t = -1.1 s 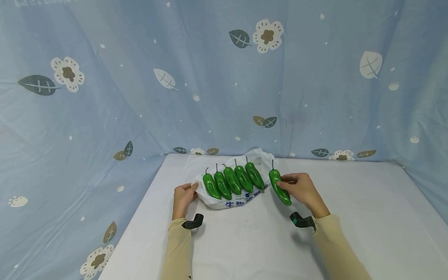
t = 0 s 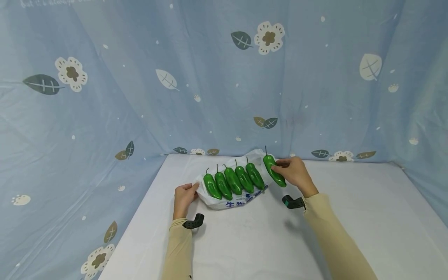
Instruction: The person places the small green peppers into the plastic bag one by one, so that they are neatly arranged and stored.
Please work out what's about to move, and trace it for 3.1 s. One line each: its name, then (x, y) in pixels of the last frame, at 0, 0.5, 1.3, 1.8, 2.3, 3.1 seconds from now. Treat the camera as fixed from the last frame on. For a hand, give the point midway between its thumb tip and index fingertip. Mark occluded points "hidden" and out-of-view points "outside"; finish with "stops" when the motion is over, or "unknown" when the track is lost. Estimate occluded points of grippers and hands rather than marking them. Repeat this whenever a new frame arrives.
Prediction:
small green pepper: (273, 170) (269, 166) (265, 165) (265, 168) (265, 170) (264, 172)
right hand: (274, 166) (270, 162) (265, 162) (265, 164) (264, 167) (264, 169)

